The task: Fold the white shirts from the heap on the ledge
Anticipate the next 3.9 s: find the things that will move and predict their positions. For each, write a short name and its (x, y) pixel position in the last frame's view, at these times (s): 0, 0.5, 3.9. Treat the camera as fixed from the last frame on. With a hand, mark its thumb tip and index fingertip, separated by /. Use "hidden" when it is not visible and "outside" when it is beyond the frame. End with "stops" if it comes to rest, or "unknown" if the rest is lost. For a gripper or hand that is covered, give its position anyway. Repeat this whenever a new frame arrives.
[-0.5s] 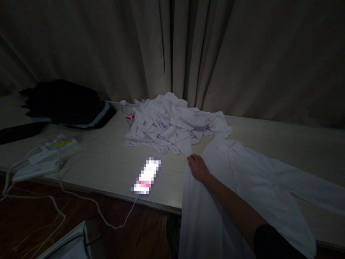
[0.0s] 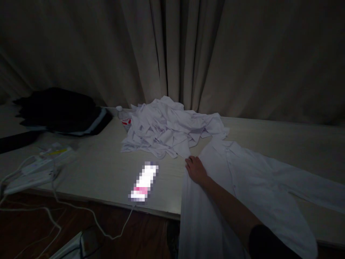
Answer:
white long-sleeved button-up shirt: (244, 206) (243, 200) (254, 248)
right hand: (186, 166)/(185, 161) (200, 151)/(200, 144) outside

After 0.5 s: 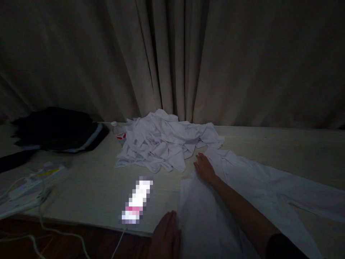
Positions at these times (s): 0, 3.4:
white long-sleeved button-up shirt: (243, 216) outside
left hand: (179, 230)/(177, 215) outside
right hand: (195, 163)/(196, 156) outside

